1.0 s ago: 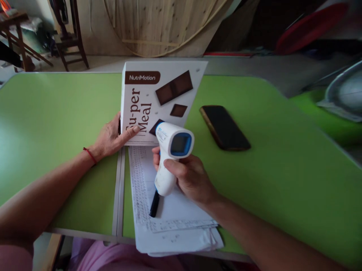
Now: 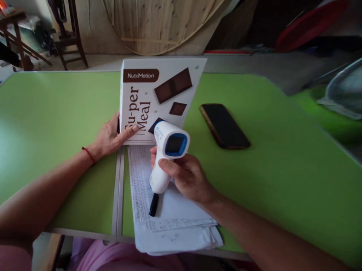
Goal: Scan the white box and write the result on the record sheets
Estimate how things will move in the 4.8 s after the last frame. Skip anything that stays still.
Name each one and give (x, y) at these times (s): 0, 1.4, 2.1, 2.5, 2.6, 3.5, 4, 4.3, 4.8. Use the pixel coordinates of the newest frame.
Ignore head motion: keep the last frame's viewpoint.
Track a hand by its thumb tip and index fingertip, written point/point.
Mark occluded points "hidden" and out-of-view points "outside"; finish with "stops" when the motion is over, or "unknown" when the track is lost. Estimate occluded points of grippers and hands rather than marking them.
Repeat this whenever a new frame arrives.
white Su-per Meal box: (158, 100) (160, 100) (164, 102) stops
white and blue infrared thermometer: (166, 151) (200, 140) (194, 150) (183, 150) stops
black pen: (155, 202) (155, 202) (155, 202) (155, 202) (149, 181) (185, 167) stops
left hand: (139, 126)/(132, 119) (142, 130)/(129, 120) (141, 135)/(127, 116) (141, 135)/(129, 114) (141, 142)/(126, 115) (141, 156)/(128, 116) stops
right hand: (155, 159)/(156, 161) (178, 152)/(184, 155) (178, 153)/(200, 160) (169, 156)/(158, 155) (164, 160)/(150, 160) (151, 160)/(150, 163) stops

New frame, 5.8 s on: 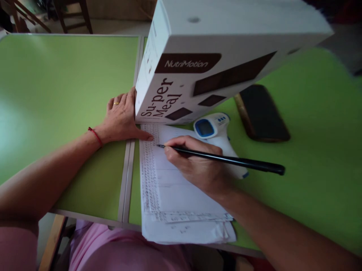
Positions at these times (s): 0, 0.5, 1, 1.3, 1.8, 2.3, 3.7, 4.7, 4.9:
white Su-per Meal box: (206, 66) (206, 66) (206, 66) (206, 66) (206, 66) (205, 65) (212, 75) (204, 75) (205, 73)
white and blue infrared thermometer: (219, 139) (219, 139) (219, 139) (219, 139) (219, 139) (219, 139) (286, 109) (257, 105) (256, 103)
black pen: (222, 158) (226, 157) (230, 158) (224, 157) (230, 159) (184, 167) (195, 178) stops
left hand: (152, 142)/(143, 94) (152, 142)/(142, 94) (151, 141)/(142, 94) (150, 141)/(141, 94) (151, 142)/(140, 95) (159, 118)/(146, 83) (166, 121)/(155, 97) (162, 121)/(152, 100) (163, 120)/(153, 100)
right hand: (168, 146)/(165, 149) (170, 145)/(169, 149) (171, 145)/(169, 149) (169, 146)/(167, 148) (171, 144)/(168, 147) (195, 145)/(177, 143) (260, 145)/(224, 115) (238, 129)/(207, 133) (239, 128)/(203, 134)

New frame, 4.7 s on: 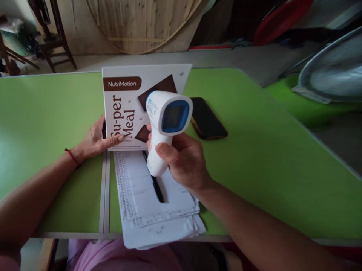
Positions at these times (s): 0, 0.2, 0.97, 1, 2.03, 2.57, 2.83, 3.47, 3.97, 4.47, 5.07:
white Su-per Meal box: (141, 107) (141, 106) (141, 104) (140, 104) (148, 108) (151, 112) (150, 106) stops
white and blue infrared thermometer: (163, 126) (163, 125) (163, 125) (163, 125) (190, 134) (178, 151) (169, 147) stops
black pen: (156, 184) (156, 184) (156, 184) (156, 184) (156, 184) (156, 184) (156, 184) (161, 191) (179, 166) (170, 168) (173, 167)
left hand: (125, 139)/(120, 123) (125, 138)/(120, 123) (125, 139)/(120, 123) (125, 139)/(120, 123) (127, 144)/(118, 120) (127, 147)/(118, 119) (125, 144)/(116, 116) (128, 157)/(118, 118) stops
right hand: (152, 143)/(151, 145) (154, 142)/(151, 146) (154, 143)/(150, 144) (154, 143)/(150, 143) (178, 135)/(191, 137) (162, 149)/(182, 154) (159, 153)/(175, 157) (143, 181)/(139, 166) (137, 163)/(138, 164) (132, 162)/(132, 164) (134, 161)/(135, 164)

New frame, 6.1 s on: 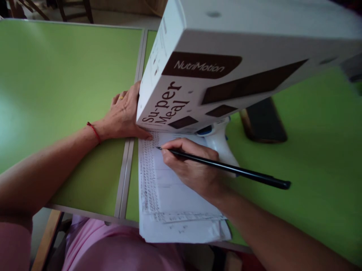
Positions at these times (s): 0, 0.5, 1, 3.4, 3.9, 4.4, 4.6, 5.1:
white Su-per Meal box: (221, 70) (221, 70) (221, 70) outside outside outside stops
black pen: (223, 166) (227, 165) (229, 166) hidden (189, 193) stops
left hand: (153, 139)/(149, 90) (152, 140)/(149, 89) (152, 140)/(149, 89) outside/(126, 206) outside/(133, 218) outside/(130, 220) outside/(130, 215) outside/(131, 212)

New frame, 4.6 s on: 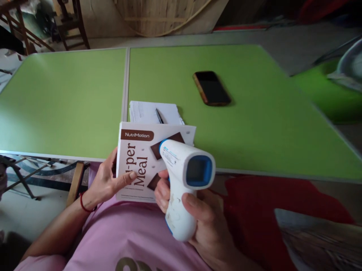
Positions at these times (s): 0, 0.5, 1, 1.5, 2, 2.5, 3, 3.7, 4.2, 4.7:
white Su-per Meal box: (151, 163) (150, 163) (101, 105) (137, 57) (154, 66) stops
white and blue infrared thermometer: (183, 181) (182, 180) (214, 123) (175, 102) (174, 106) (171, 110) (174, 109) stops
black pen: (159, 117) (159, 117) (159, 117) (159, 117) (159, 117) (159, 117) (159, 117) (148, 116) (163, 111) (160, 113)
left hand: (138, 173)/(132, 152) (138, 174)/(133, 150) (89, 124)/(90, 116) (132, 78)/(117, 62) (137, 91)/(133, 68) (133, 107)/(121, 79) (136, 135)/(132, 116) (144, 152)/(140, 138) (145, 155)/(139, 140) (144, 155)/(138, 141)
right hand: (181, 192)/(161, 179) (179, 191)/(159, 177) (198, 130)/(197, 126) (170, 111)/(176, 108) (167, 116)/(177, 108) (166, 120)/(175, 117) (170, 119)/(179, 114) (153, 116)/(148, 105) (148, 121)/(148, 122) (146, 120)/(147, 124)

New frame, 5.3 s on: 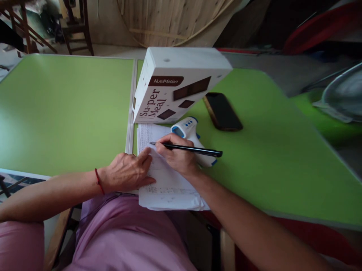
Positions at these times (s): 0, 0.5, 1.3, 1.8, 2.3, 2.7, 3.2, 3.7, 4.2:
white Su-per Meal box: (176, 86) (176, 86) (176, 86) (176, 86) (176, 86) (176, 86) (176, 86) (175, 89) (211, 194)
black pen: (187, 148) (187, 148) (188, 148) (190, 148) (191, 148) (190, 148) (164, 159) (160, 156) hidden
left hand: (153, 181)/(145, 162) (153, 180)/(145, 162) (152, 180)/(145, 162) (152, 180)/(145, 162) (153, 179)/(145, 161) (152, 180)/(145, 162) (148, 155)/(142, 145) (153, 113)/(143, 85) (152, 178)/(143, 149)
right hand: (158, 142)/(158, 146) (158, 142)/(159, 146) (159, 142)/(161, 146) (162, 141)/(162, 145) (161, 141)/(162, 145) (160, 142)/(161, 146) (164, 146)/(152, 146) (179, 142)/(190, 143) unknown

